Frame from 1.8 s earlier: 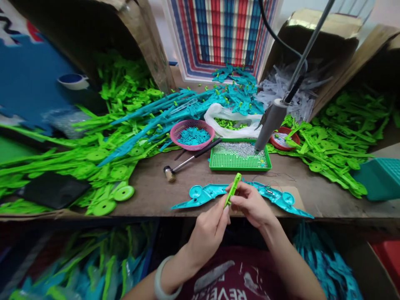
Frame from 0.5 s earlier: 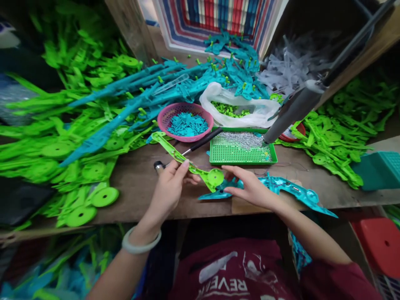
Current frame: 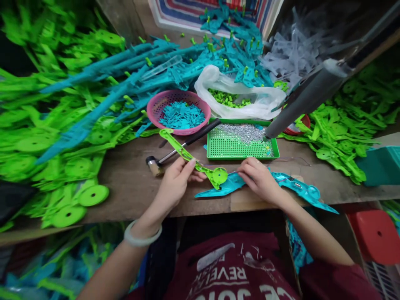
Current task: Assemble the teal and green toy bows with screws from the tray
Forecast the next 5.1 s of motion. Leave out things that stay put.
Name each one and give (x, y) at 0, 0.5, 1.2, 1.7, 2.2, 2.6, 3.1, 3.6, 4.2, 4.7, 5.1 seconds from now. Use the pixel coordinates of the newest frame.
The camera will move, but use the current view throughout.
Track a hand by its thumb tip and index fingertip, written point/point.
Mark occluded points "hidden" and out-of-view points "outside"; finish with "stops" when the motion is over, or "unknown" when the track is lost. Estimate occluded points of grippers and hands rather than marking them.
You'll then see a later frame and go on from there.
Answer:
green bow limb half with wires: (193, 162) (196, 193) (196, 191) (197, 183) (195, 185) (197, 182) (194, 181) (195, 180) (193, 177) (192, 177) (197, 186)
left hand: (202, 166)/(198, 170) (200, 188)/(198, 193) (197, 187)/(195, 189) (212, 207)/(205, 188) (214, 207)/(211, 195) (214, 204)/(210, 195) (212, 197)/(211, 196) (209, 191)/(209, 195) (208, 192)/(207, 196) (207, 191)/(206, 197) (229, 204)/(226, 196)
right hand: (239, 178)/(237, 183) (240, 185)/(236, 189) (234, 176)/(231, 178) (216, 198)/(216, 200) (222, 194)/(220, 198) (228, 195)/(229, 201) (225, 198)/(226, 203) (232, 197)/(228, 202) (229, 195)/(226, 201) (237, 195)/(228, 199) (234, 197)/(232, 197)

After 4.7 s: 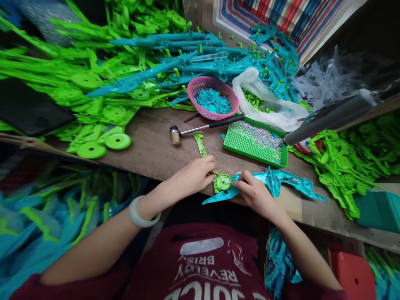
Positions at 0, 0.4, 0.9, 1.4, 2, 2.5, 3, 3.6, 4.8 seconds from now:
green bow limb half with wires: (205, 156) (209, 163) (205, 161) (204, 159) (203, 159) (203, 159) (205, 158) (203, 158) (202, 164)
teal bow body: (270, 179) (272, 178) (271, 182) (274, 182) (249, 179) (255, 180) (249, 180) (246, 179) hidden
left hand: (213, 173)/(211, 178) (232, 189)/(230, 182) (220, 188)/(227, 181) (228, 190)/(228, 185) (232, 184)/(236, 181) (233, 184)/(238, 181) (238, 182)/(238, 181) (235, 184)/(236, 187) unknown
right hand: (239, 187)/(229, 187) (235, 188)/(233, 188) (239, 178)/(230, 181) (239, 178)/(233, 177) (250, 182)/(248, 182) (257, 177)/(248, 177) (251, 176)/(248, 181) (247, 176)/(244, 180) (326, 103)/(322, 103)

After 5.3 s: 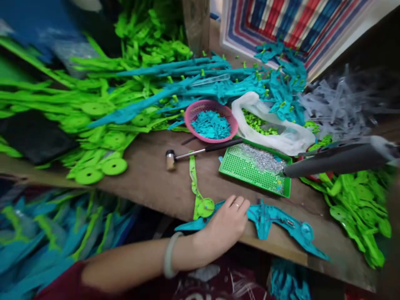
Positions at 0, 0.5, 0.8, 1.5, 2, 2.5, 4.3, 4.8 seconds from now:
green bow limb half with wires: (197, 193) (197, 193) (194, 191) (194, 181) (194, 193) (199, 187) (203, 181) (203, 181)
clear plastic blade insert: hidden (227, 190) (255, 147) (250, 135) (263, 134) (185, 180) (199, 183) (199, 183)
left hand: (242, 217)/(243, 214) (182, 209)/(194, 201) (188, 188)/(195, 188) (190, 191)/(193, 192) (181, 200)/(190, 193) (188, 203)/(186, 201) (152, 49)/(144, 43) unknown

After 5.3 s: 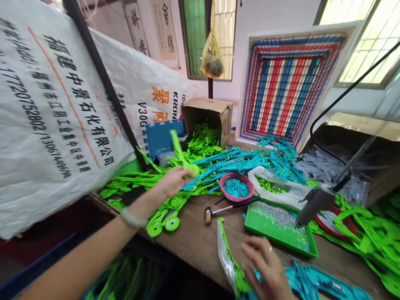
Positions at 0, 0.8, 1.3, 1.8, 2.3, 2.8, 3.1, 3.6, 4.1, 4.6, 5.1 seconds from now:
clear plastic blade insert: (224, 260) (224, 260) (224, 260) (224, 260) (248, 245) (221, 245) (221, 245) (228, 242) (228, 237) (235, 247) (235, 247)
green bow limb cover: hidden (197, 232) (198, 209) (236, 246) (235, 248) (231, 246) (234, 250) (237, 252) stops
small mallet with black handle: (230, 207) (225, 175) (222, 173) stops
right hand: (244, 261)/(239, 246) (213, 182)/(215, 183) (214, 240)/(208, 226) (249, 287)/(235, 261) (253, 288)/(235, 270) (236, 260)/(234, 259) (217, 225)/(221, 217) (226, 224)/(226, 215) (225, 226)/(222, 216) (225, 227)/(222, 225) (215, 196)/(218, 217)

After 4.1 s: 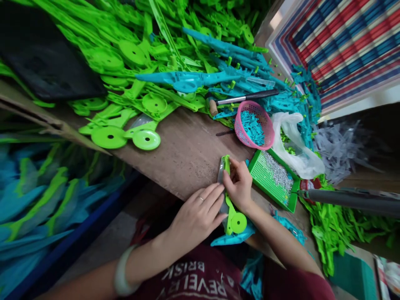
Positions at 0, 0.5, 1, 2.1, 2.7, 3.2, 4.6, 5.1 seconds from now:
clear plastic blade insert: (222, 180) (228, 186) stops
green bow limb cover: (229, 203) (230, 201) (231, 200) (235, 189) (239, 182) (246, 203) (240, 186) (238, 187)
grey electric screwdriver: (356, 200) (356, 200) (356, 200) (337, 164) (330, 162) (329, 168) (340, 267) (352, 245)
left hand: (225, 210)/(224, 196) (231, 248)/(240, 231) (228, 242)/(239, 225) (240, 229)/(251, 221) (253, 235)/(262, 212) (267, 176)/(268, 173) (241, 217)/(255, 218) (244, 220)/(252, 219)
right hand: (225, 171)/(225, 160) (224, 171)/(218, 166) (239, 137)/(228, 164) (334, 166)/(314, 152) (308, 153)/(309, 147) (316, 162)/(313, 156) (306, 272)/(311, 235) unknown

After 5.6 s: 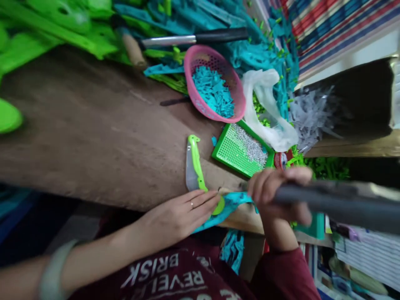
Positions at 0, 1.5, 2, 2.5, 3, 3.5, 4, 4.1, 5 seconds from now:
green bow limb cover: (199, 172) (222, 181) (216, 182) (216, 180) (212, 178) (215, 178) (205, 175) stops
grey electric screwdriver: (334, 203) hidden (280, 140) (280, 140) (280, 140) (280, 140) (305, 120) (297, 123) (318, 145)
left hand: (204, 213)/(223, 205) (218, 211)/(232, 197) (213, 210)/(224, 207) (217, 213)/(228, 207) (214, 210)/(225, 209) (219, 211)/(229, 207) (206, 218)/(223, 209) (206, 218)/(223, 209) (209, 221)/(221, 209)

